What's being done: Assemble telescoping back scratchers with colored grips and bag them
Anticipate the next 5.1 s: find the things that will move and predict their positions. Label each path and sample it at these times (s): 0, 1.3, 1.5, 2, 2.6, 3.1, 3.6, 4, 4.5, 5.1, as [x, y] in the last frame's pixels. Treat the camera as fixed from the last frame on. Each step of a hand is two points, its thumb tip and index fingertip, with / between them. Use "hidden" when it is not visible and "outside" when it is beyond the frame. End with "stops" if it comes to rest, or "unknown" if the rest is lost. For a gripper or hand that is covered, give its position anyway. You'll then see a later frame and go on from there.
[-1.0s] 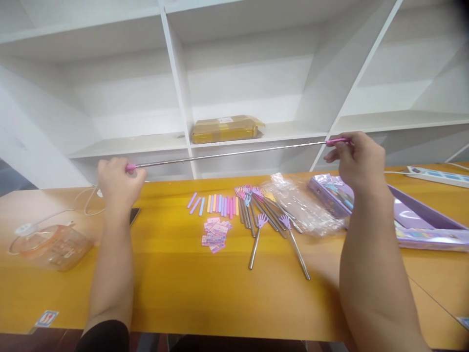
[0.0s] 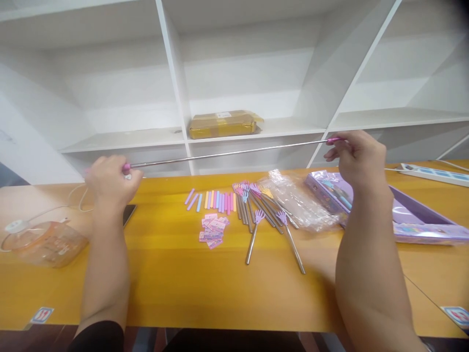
pink telescoping back scratcher: [227, 154] [207, 187] [215, 187] [211, 186] [207, 187] [207, 181] [217, 158] [218, 157] [224, 154] [224, 154]
left hand: [135, 170]/[126, 174] [194, 189]/[197, 192] [208, 191]/[209, 191] [202, 187]/[203, 190] [198, 189]/[201, 193] [188, 183]/[190, 188] [138, 168]/[137, 171] [135, 167]/[137, 170] [139, 168]/[143, 169] [130, 165]/[137, 169]
right hand: [339, 142]/[327, 143] [235, 192]/[227, 189] [239, 189]/[232, 188] [230, 187]/[229, 187] [224, 193]/[224, 190] [240, 180]/[237, 181] [315, 150]/[305, 153] [319, 151]/[311, 149] [331, 148]/[319, 147] [325, 151]/[314, 150]

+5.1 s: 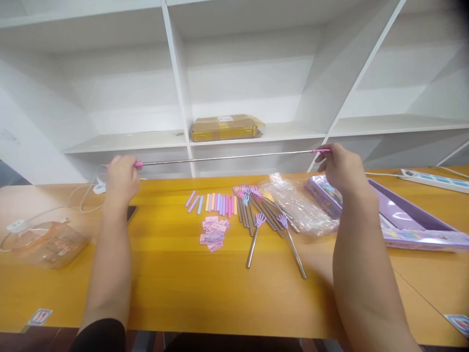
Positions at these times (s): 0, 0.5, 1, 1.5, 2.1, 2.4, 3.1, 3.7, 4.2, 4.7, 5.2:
pink telescoping back scratcher: [226, 157] [225, 156] [227, 159] [222, 159] [212, 184] [213, 185] [213, 187] [209, 192] [204, 174] [220, 163] [226, 160]
left hand: [133, 167]/[140, 170] [135, 164]/[139, 167] [142, 166]/[146, 168] [159, 167]/[166, 168] [201, 188]/[213, 187] [208, 188]/[215, 186] [207, 191]/[213, 188] [202, 192]/[207, 197] [172, 176]/[172, 183] [148, 171]/[149, 175] [144, 165]/[141, 164]
right hand: [326, 155]/[315, 154] [329, 153]/[320, 149] [326, 154]/[316, 155] [303, 156]/[293, 153] [247, 185]/[236, 183] [241, 188]/[237, 187] [234, 190]/[239, 193] [228, 197]/[237, 202] [261, 173]/[260, 177] [314, 160]/[310, 161] [332, 156]/[323, 156]

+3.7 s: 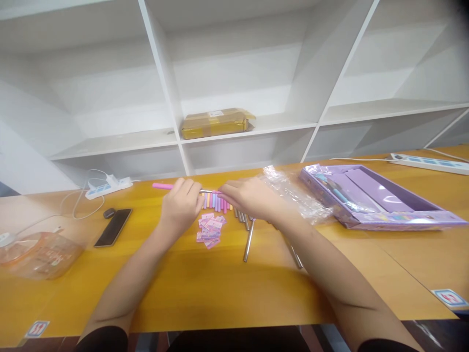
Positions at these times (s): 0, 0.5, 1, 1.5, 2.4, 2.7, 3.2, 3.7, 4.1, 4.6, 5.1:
pink telescoping back scratcher: [201, 191] [195, 173] [211, 161] [216, 157] [215, 155] [215, 156] [218, 155] [207, 179] [204, 184] [205, 184] [198, 184]
left hand: [193, 191]/[199, 196] [162, 177]/[163, 184] [138, 173]/[139, 177] [133, 168]/[130, 167] [114, 172]/[125, 174] [113, 172]/[123, 175] [118, 173]/[129, 176] [184, 188]/[190, 190] [182, 188]/[187, 190] [186, 190]/[189, 192] [192, 190]/[187, 198]
right hand: [219, 195]/[230, 198] [251, 167]/[251, 171] [304, 151]/[300, 152] [322, 146]/[313, 147] [323, 145]/[314, 146] [322, 145]/[313, 147] [322, 143]/[313, 144] [239, 182]/[229, 179] [239, 188]/[231, 188] [232, 184]/[232, 187] [246, 176]/[250, 177]

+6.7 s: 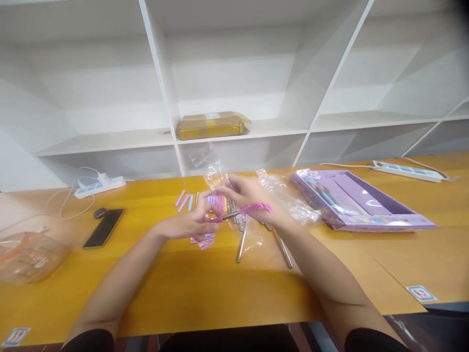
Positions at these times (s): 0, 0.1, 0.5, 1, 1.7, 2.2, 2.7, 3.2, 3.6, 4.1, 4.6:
pink telescoping back scratcher: [230, 216] [227, 212] [216, 194] [257, 168] [228, 187] [227, 187] [228, 189] [223, 194] [205, 188] [203, 186] [200, 187]
clear plastic sleeve bag: [226, 194] [226, 188] [206, 186] [171, 168] [141, 161] [170, 183] [172, 185] [180, 190] [170, 182] [168, 183] [173, 185]
right hand: [216, 187]/[230, 195] [217, 186]/[227, 194] [221, 193]/[215, 174] [241, 175]/[235, 182] [220, 184]/[227, 199] [219, 186]/[224, 197] [221, 185]/[223, 195] [215, 192]/[215, 174] [217, 196]/[219, 196] [221, 186]/[222, 198] [212, 190]/[224, 189]

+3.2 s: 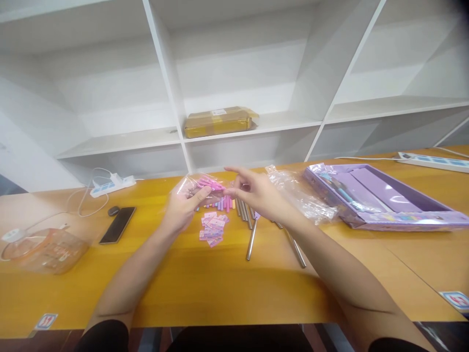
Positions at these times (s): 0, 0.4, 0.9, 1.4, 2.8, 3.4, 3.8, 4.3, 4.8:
pink telescoping back scratcher: [232, 191] [212, 185] [211, 183] [208, 184] [178, 179] [184, 177] [181, 172] [190, 177] [194, 176]
clear plastic sleeve bag: [188, 188] [178, 180] [176, 181] [181, 183] [174, 178] [181, 175] [179, 172] [189, 176] [192, 174]
left hand: [211, 187]/[214, 185] [199, 180]/[203, 181] [197, 179]/[203, 178] [206, 180]/[215, 181] [222, 193]/[229, 196] [217, 189]/[219, 193] [205, 181]/[202, 179] [209, 187]/[207, 181] [211, 189]/[212, 180]
right hand: [223, 189]/[222, 171] [225, 193]/[227, 193] [229, 183]/[230, 195] [220, 187]/[231, 186] [223, 192]/[223, 192] [221, 199]/[208, 192] [222, 197]/[211, 187] [222, 211]/[212, 210] [219, 202]/[222, 204]

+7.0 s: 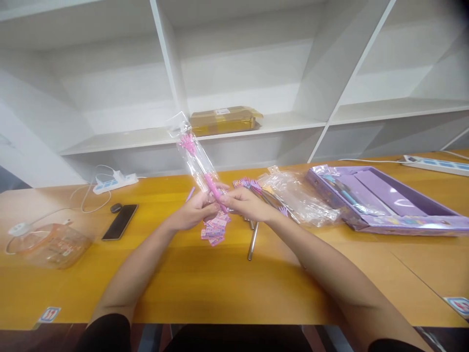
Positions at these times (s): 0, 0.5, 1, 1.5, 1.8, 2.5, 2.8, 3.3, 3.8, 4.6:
pink telescoping back scratcher: [204, 171] [209, 169] [211, 169] [211, 210] [207, 220] [206, 233] [208, 237] [214, 232] stops
clear plastic sleeve bag: [199, 164] [203, 161] [208, 161] [210, 202] [207, 213] [205, 224] [207, 226] [213, 222] [216, 224] [213, 227]
small pink label card: hidden hidden hidden hidden hidden hidden [225, 206] [226, 181] [214, 196] [211, 203]
left hand: [223, 206]/[229, 191] [221, 210]/[232, 192] [216, 199]/[224, 192] [205, 179]/[200, 167] [206, 180]/[205, 173] [203, 180]/[204, 178] [206, 184]/[203, 177] [208, 187]/[206, 184] [204, 191]/[212, 188] [203, 193]/[214, 182]

